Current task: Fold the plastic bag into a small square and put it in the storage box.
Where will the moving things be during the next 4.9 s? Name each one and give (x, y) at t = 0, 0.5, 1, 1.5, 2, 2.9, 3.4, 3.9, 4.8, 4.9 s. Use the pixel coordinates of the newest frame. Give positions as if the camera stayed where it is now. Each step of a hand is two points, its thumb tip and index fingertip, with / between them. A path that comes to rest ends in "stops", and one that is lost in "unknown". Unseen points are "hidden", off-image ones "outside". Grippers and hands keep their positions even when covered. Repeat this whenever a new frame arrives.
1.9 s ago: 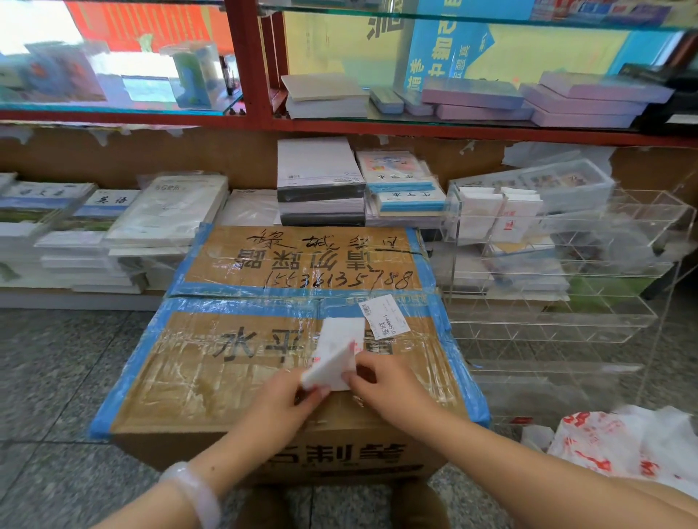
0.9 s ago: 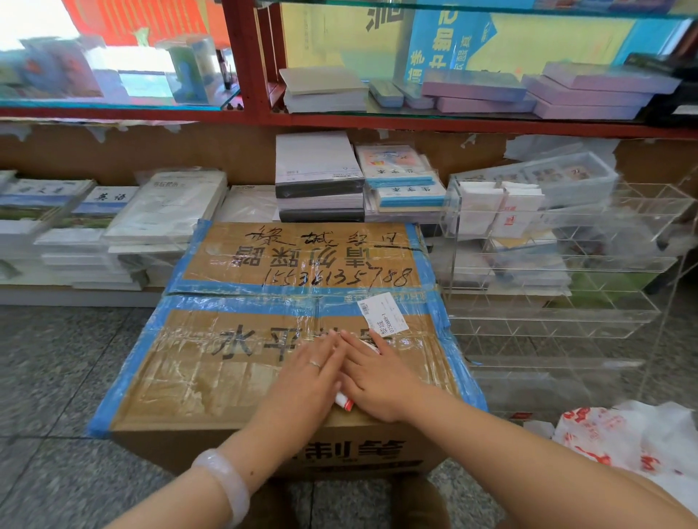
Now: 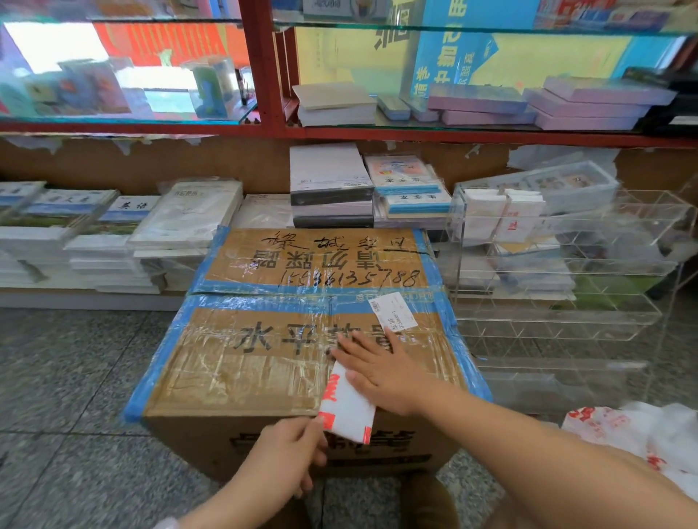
white plastic bag with red print: (348, 406) (357, 399) (435, 301) (588, 206) (577, 210) (563, 217) stops
white plastic bag with red print: hidden hidden hidden hidden hidden (596, 449) hidden hidden (308, 302) (322, 303)
left hand: (328, 416)/(331, 445) (353, 384)/(355, 396) (432, 293)/(441, 298) (451, 270)/(465, 266) unknown
right hand: (345, 372)/(327, 342) (360, 362)/(347, 338) (455, 343)/(430, 324) (615, 193)/(601, 188) unknown

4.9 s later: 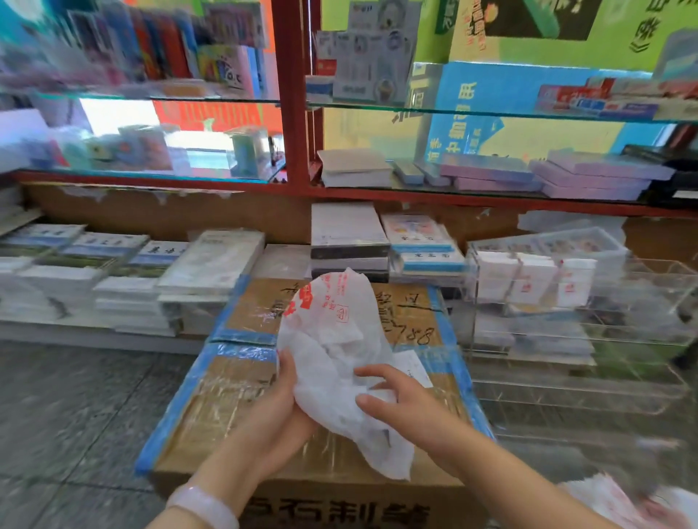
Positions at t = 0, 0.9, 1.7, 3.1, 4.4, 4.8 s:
white plastic bag with red print: (341, 362) (386, 400) (332, 367) (338, 397) (346, 383) (324, 408)
left hand: (292, 344)/(330, 340) (326, 361)/(333, 348) (236, 415)/(240, 408) (261, 363)/(269, 337) (272, 337)/(267, 310) (296, 364)/(275, 333)
right hand: (355, 393)/(350, 373) (404, 443)/(379, 439) (450, 408)/(433, 393) (426, 322)/(419, 312) (289, 423)/(252, 407) (320, 352)/(317, 329)

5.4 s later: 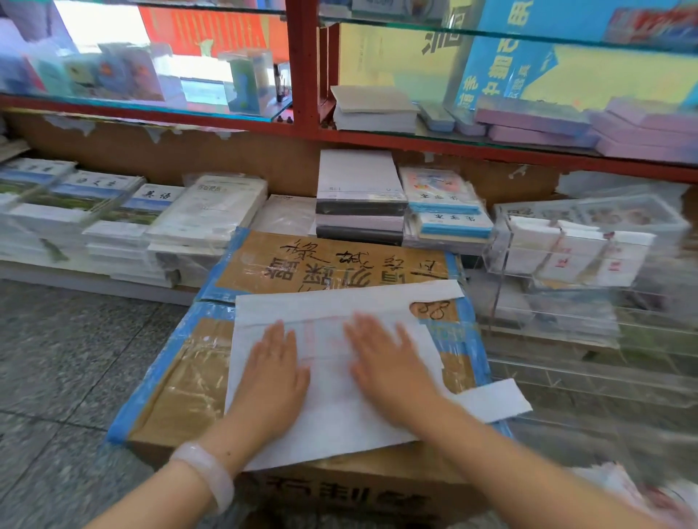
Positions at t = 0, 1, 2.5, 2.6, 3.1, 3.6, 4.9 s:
white plastic bag with red print: (330, 376) (329, 411) (305, 361) (319, 361) (355, 385) (357, 379) (339, 357)
left hand: (307, 348)/(283, 314) (233, 445)/(252, 427) (286, 354)/(270, 309) (269, 352)/(246, 312) (290, 375)/(254, 327) (267, 473)/(274, 383) (274, 341)/(263, 307)
right hand: (360, 349)/(352, 320) (475, 494)/(446, 455) (313, 363)/(301, 325) (345, 352)/(333, 316) (441, 355)/(439, 324) (437, 381)/(428, 382) (321, 381)/(307, 339)

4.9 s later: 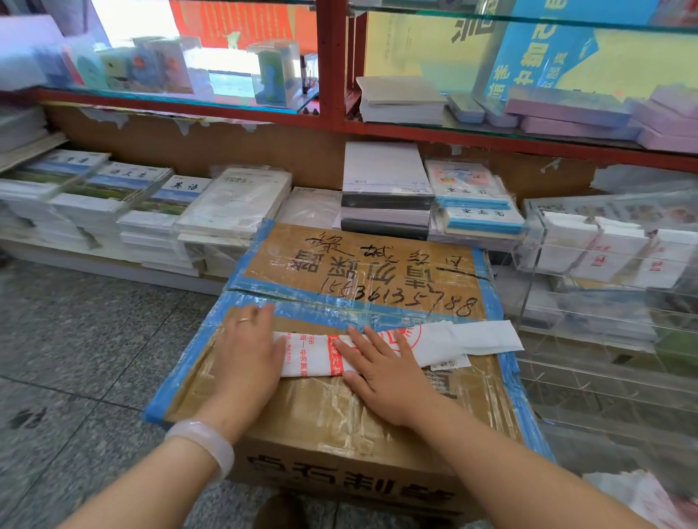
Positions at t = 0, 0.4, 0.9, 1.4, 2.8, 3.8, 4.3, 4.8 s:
white plastic bag with red print: (365, 349) (361, 351) (377, 360) (382, 423) (407, 401) (409, 404) (381, 377) (371, 422)
left hand: (303, 331)/(291, 298) (309, 346)/(294, 313) (303, 362)/(293, 339) (351, 473)/(386, 401) (369, 389)/(362, 401) (363, 520)/(381, 394) (321, 392)/(334, 381) (336, 430)/(347, 424)
right hand: (349, 372)/(333, 330) (386, 364)/(374, 322) (387, 394)/(391, 332) (366, 452)/(362, 379) (468, 369)/(478, 383) (455, 385)/(430, 337) (459, 344)/(444, 318) (380, 453)/(355, 399)

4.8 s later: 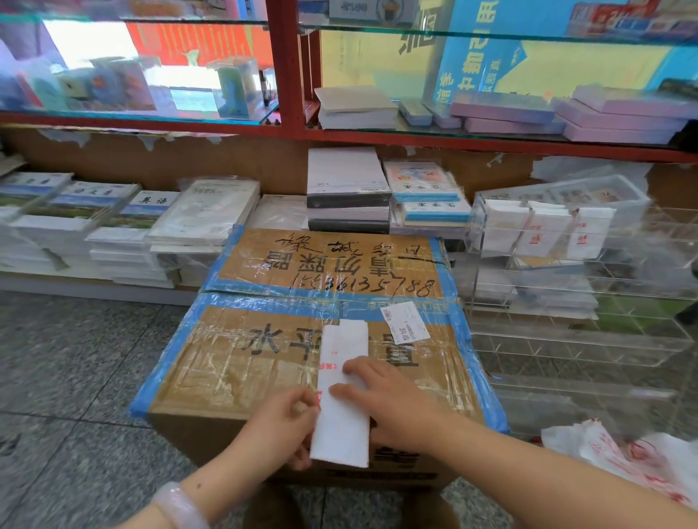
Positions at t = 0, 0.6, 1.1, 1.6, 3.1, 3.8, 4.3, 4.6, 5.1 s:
white plastic bag with red print: (341, 393) (338, 390) (351, 371) (341, 393) (405, 324) (555, 285) (572, 260) (579, 250) (588, 236)
left hand: (310, 402)/(320, 396) (338, 410)/(350, 396) (327, 357)/(331, 366) (339, 358)/(338, 337) (417, 359)/(408, 341) (548, 326)/(539, 294) unknown
right hand: (352, 420)/(327, 375) (352, 393)/(341, 384) (355, 391)/(351, 381) (348, 395)/(334, 349) (421, 320)/(395, 313) (564, 278)/(564, 268) unknown

